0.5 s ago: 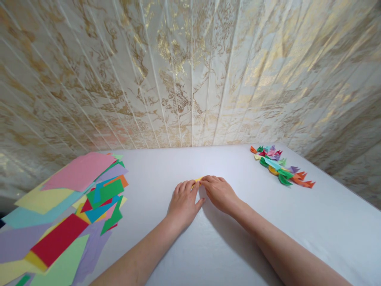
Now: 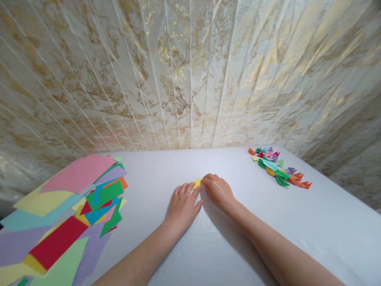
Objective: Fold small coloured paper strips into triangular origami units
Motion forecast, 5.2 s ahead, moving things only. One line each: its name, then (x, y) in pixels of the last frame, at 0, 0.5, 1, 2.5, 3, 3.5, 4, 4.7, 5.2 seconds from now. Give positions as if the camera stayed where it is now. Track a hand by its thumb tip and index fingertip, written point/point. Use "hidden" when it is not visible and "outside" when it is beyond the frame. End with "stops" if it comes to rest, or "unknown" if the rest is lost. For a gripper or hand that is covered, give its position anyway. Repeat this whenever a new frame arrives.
small folded yellow paper: (197, 184) (198, 183) (198, 183) (202, 189) (201, 188) (202, 189) (201, 193) (198, 191) (199, 190)
left hand: (200, 201)/(201, 188) (200, 200)/(201, 187) (200, 200)/(200, 188) (193, 198)/(206, 189) (193, 198)/(205, 191) (193, 196)/(204, 189) (195, 196)/(200, 193) (195, 196)/(196, 196) (195, 195)/(196, 197)
right hand: (207, 184)/(203, 184) (203, 180)/(204, 181) (207, 177)/(206, 178) (207, 187)/(206, 187) (205, 192)/(204, 195) (210, 185)/(207, 186) (205, 189)/(196, 188) (201, 191)/(200, 189) (204, 186)/(201, 187)

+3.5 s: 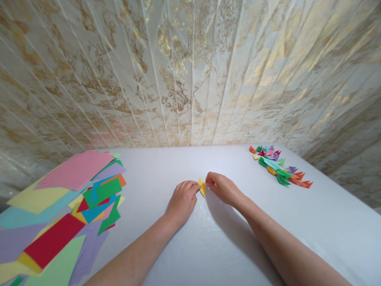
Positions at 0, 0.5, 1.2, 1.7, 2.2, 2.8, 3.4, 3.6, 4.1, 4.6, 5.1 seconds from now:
small folded yellow paper: (202, 188) (201, 191) (198, 189) (199, 188) (199, 188) (196, 193) (195, 194) (195, 193) (196, 188) (197, 191) (199, 195)
left hand: (193, 194)/(204, 187) (195, 194)/(200, 192) (195, 194)/(196, 194) (195, 193)/(196, 195) (194, 193)/(196, 195) (193, 190)/(197, 193) (191, 191)/(197, 191) (191, 191)/(197, 190) (195, 193)/(196, 188) (197, 196)/(200, 183) (195, 194)/(197, 185)
right hand: (210, 183)/(207, 184) (205, 187)/(196, 186) (201, 189)/(200, 187) (204, 184)/(201, 185) (209, 182)/(203, 182) (199, 187)/(197, 189) (199, 192)/(197, 189) (198, 194)/(197, 189) (201, 186)/(199, 182) (201, 185)/(196, 183) (205, 187)/(202, 186)

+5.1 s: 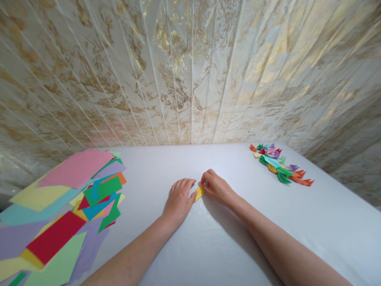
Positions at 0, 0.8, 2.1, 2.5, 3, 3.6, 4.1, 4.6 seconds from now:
small folded yellow paper: (199, 193) (200, 199) (194, 186) stops
left hand: (195, 192)/(197, 183) (197, 201)/(201, 200) (190, 190)/(192, 189) (188, 185)/(188, 188) (187, 185)/(185, 188) (192, 192)/(197, 190) (191, 194)/(195, 190) (190, 190)/(191, 183)

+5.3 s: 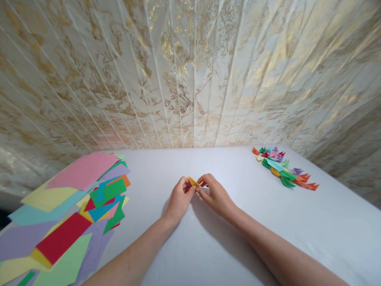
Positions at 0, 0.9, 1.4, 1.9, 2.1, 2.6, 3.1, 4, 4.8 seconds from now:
small folded yellow paper: (193, 183) (196, 196) (196, 195) (195, 194) (195, 194) (195, 191) (197, 187) (197, 193) (197, 195)
left hand: (195, 186)/(193, 186) (189, 197)/(195, 199) (190, 195)/(191, 199) (191, 197)/(192, 195) (191, 196)/(193, 195) (193, 194)/(196, 192) (192, 188)/(194, 190) (192, 192)/(192, 194) (189, 196)/(196, 197)
right hand: (199, 188)/(198, 186) (203, 194)/(200, 196) (203, 192)/(203, 196) (202, 195)/(199, 193) (202, 195)/(198, 190) (203, 192)/(199, 193) (203, 189)/(200, 190) (203, 190)/(202, 192) (204, 193)/(199, 195)

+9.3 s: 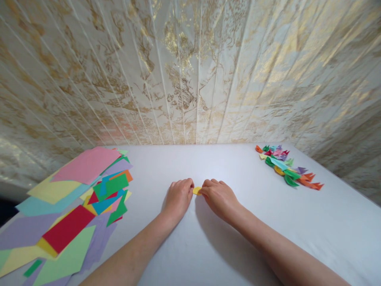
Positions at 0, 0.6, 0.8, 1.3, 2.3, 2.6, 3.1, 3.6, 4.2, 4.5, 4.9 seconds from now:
small folded yellow paper: (197, 191) (200, 190) (199, 189) (199, 190) (202, 181) (202, 181) (199, 183) (196, 178) stops
left hand: (192, 188)/(194, 191) (195, 197)/(201, 195) (195, 199)/(201, 195) (194, 197)/(192, 197) (199, 183)/(195, 183) (200, 184)/(199, 184) (201, 182)/(200, 186) (197, 178)/(198, 184) (197, 178)/(200, 187) stops
right hand: (205, 193)/(200, 196) (209, 191)/(204, 195) (208, 194)/(203, 195) (212, 196)/(209, 200) (201, 187)/(204, 188) (202, 185)/(204, 185) (201, 182)/(201, 181) (204, 183)/(199, 181) stops

